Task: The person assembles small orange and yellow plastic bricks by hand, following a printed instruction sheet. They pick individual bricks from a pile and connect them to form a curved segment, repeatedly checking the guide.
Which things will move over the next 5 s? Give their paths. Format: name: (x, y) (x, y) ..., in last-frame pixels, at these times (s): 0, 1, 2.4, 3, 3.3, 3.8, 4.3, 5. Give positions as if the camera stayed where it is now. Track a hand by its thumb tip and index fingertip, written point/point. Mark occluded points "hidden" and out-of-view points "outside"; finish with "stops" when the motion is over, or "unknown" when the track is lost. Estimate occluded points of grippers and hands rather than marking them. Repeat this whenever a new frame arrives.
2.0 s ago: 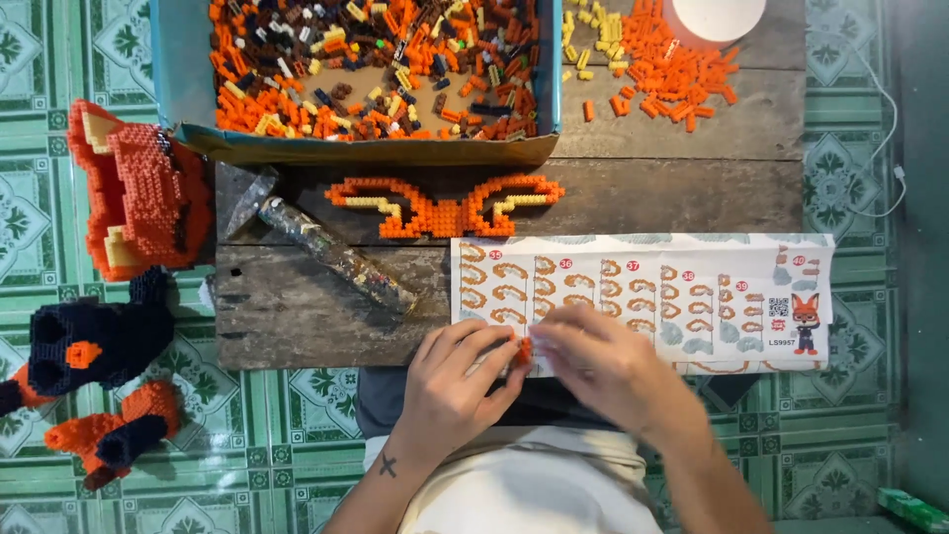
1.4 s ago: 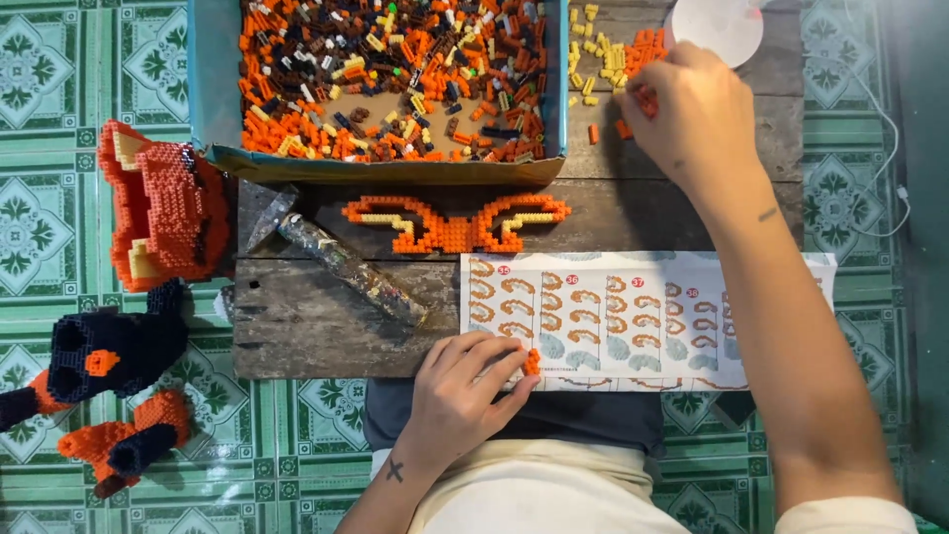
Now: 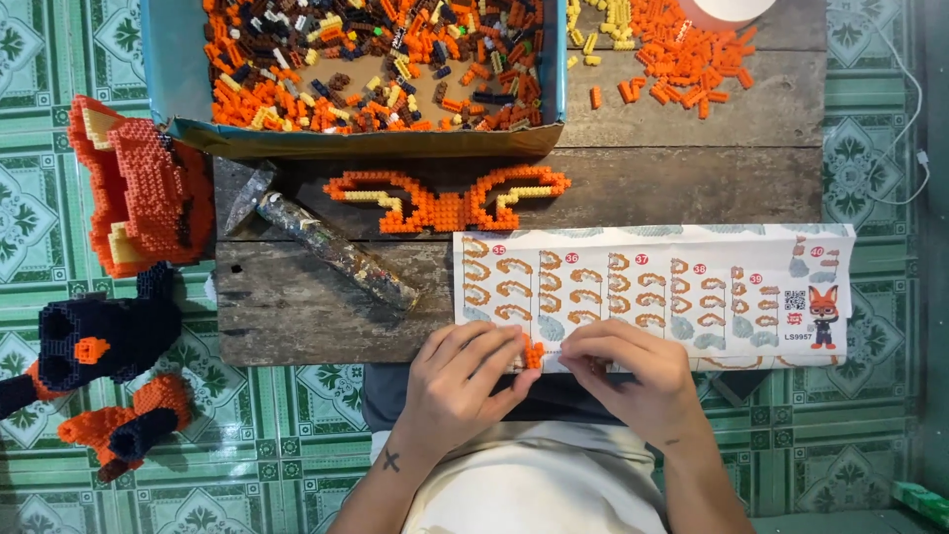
curved orange brick segment: (532, 355) (540, 366) (535, 375) (514, 330) (514, 327) (513, 333) (524, 348) (515, 342)
small orange brick: (626, 92) (626, 92) (626, 92) (626, 92) (622, 84) (622, 193) (596, 297) (593, 292)
left hand: (530, 369)/(521, 340) (532, 387)/(535, 353) (532, 396)/(538, 364) (513, 336)/(508, 311) (512, 340)/(511, 314) (511, 354)/(509, 326) (520, 367)/(515, 348) (519, 360)/(506, 351)
right hand: (568, 364)/(569, 354) (558, 382)/(559, 360) (549, 393)/(550, 374) (655, 120)/(652, 96) (632, 101)/(622, 74) (629, 208)/(627, 191) (606, 314)/(603, 304) (602, 305)/(602, 297)

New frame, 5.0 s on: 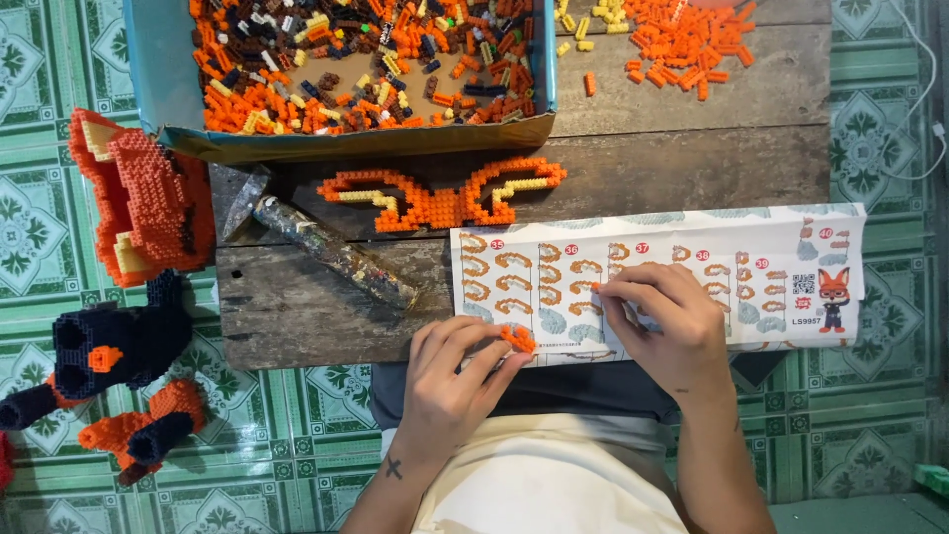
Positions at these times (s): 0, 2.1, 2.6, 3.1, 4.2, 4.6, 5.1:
curved orange brick segment: (517, 340) (512, 333) (512, 333) (514, 331) (510, 319) stops
small orange brick: (596, 288) (588, 287) (589, 283) (586, 285) (499, 303) stops
right hand: (608, 300)/(607, 292) (607, 284)/(597, 285) (603, 297)/(601, 288) (601, 305)/(595, 286) (521, 309)/(510, 301) stops

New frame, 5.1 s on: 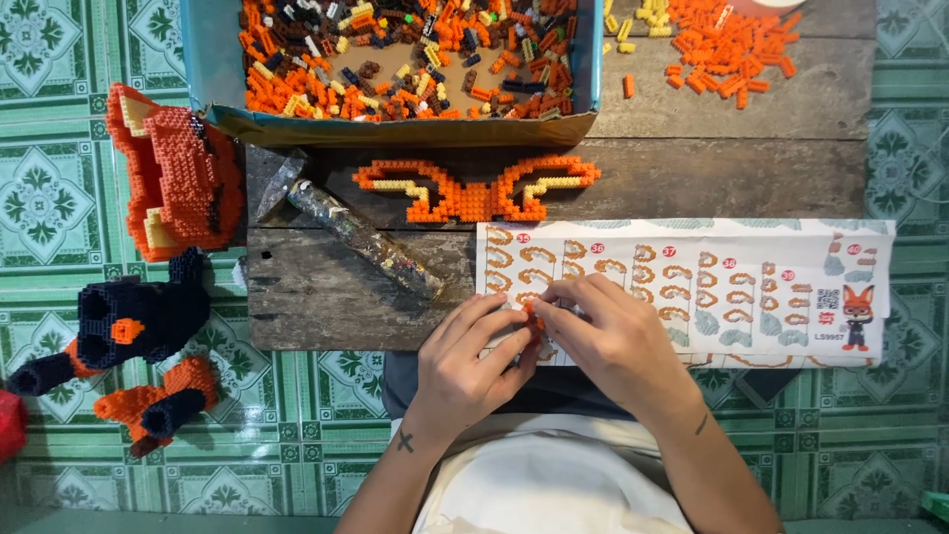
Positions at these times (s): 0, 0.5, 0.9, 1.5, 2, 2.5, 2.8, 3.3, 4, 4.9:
small orange brick: (627, 86) (627, 86) (627, 86) (627, 86) (627, 86) (627, 86) (627, 86) (627, 86) (627, 86) (583, 306)
small orange brick: hidden (676, 82) (676, 82) (680, 74) (617, 268) (564, 306) (544, 306) (544, 307) hidden hidden
right hand: (543, 312)/(533, 304) (546, 315)/(534, 309) (657, 170)/(652, 152) (687, 85)/(689, 64) (627, 276)/(622, 267) (577, 315)/(571, 317) (558, 314)/(554, 312) (556, 319)/(550, 313) (643, 166)/(645, 168) (597, 332)/(586, 314)

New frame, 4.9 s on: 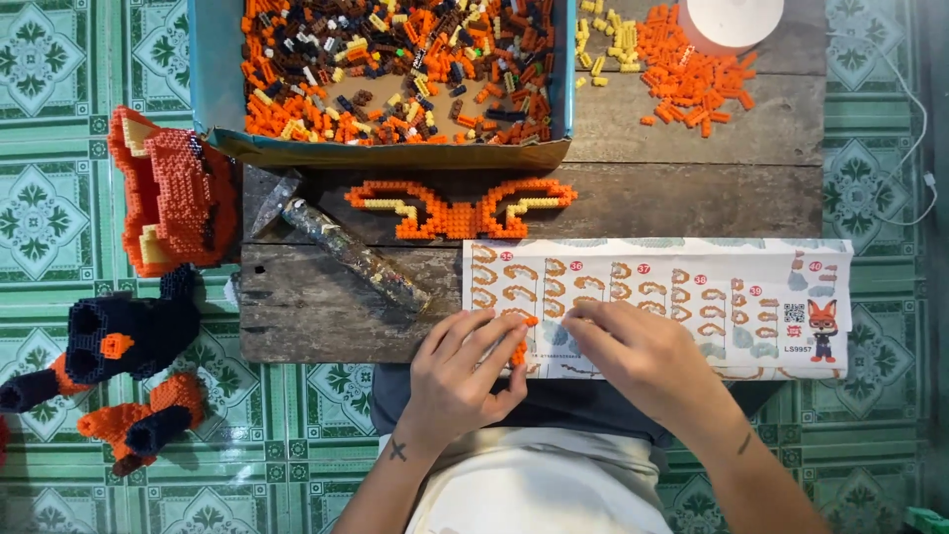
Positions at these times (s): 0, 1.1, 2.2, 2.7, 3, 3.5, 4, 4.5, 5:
small orange brick: (566, 319) (534, 320) hidden hidden hidden hidden hidden hidden hidden
small orange brick: (647, 120) (647, 120) (641, 141) (589, 297) (546, 324) (538, 320) (537, 319) hidden hidden
right hand: (581, 344)/(570, 328) (548, 333)/(540, 331) (647, 152)/(643, 147) (600, 308)/(595, 298) (557, 341)/(557, 333) (555, 335)/(550, 327) (552, 337)/(546, 324) (706, 157)/(691, 138) (707, 130)/(706, 110)

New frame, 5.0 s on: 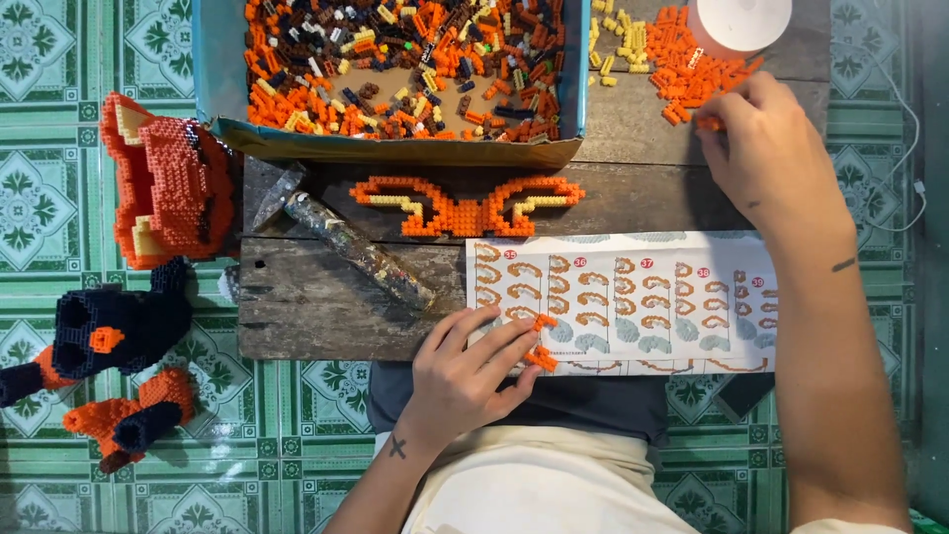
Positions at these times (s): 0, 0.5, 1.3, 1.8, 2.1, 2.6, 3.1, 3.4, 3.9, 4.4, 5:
small orange brick: hidden hidden (693, 123) (681, 253) (679, 279) (679, 279) (679, 279) (679, 279) (679, 280) (626, 318) (572, 327)
right hand: (711, 134)/(711, 115) (698, 123)/(703, 107) (699, 132)/(698, 115) (679, 267)/(676, 238) (641, 309)/(646, 293) (605, 342)/(597, 321) (569, 338)/(565, 323) (564, 331)/(558, 323) (689, 297)/(681, 262) (630, 327)/(633, 312) (578, 331)/(575, 336)

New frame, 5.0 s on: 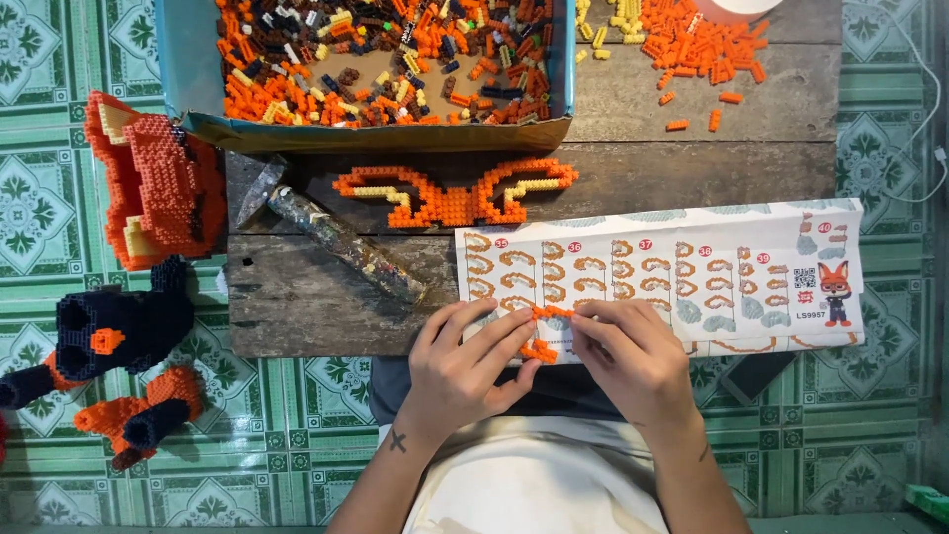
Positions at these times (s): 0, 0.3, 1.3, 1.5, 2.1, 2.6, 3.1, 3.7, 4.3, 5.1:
small orange brick: (666, 98) (666, 98) (666, 98) (669, 93) (599, 323) (582, 325) (580, 324) (575, 322) (577, 321) hidden
left hand: (536, 355)/(536, 324) (538, 355)/(537, 324) (535, 353)/(534, 325) (533, 354)/(531, 327) (530, 356)/(530, 328) (530, 356)/(528, 329) (531, 357)/(529, 330) (533, 362)/(531, 333) (527, 360)/(530, 333) (548, 367)/(557, 329)
right hand: (575, 316)/(571, 322) (574, 320)/(570, 320) (671, 160)/(667, 147) (675, 101)/(675, 93) (605, 328)/(608, 317) (592, 340)/(591, 332) (590, 342)/(588, 334) (589, 345)/(581, 327) (588, 338)/(587, 318) (587, 339)/(585, 321)

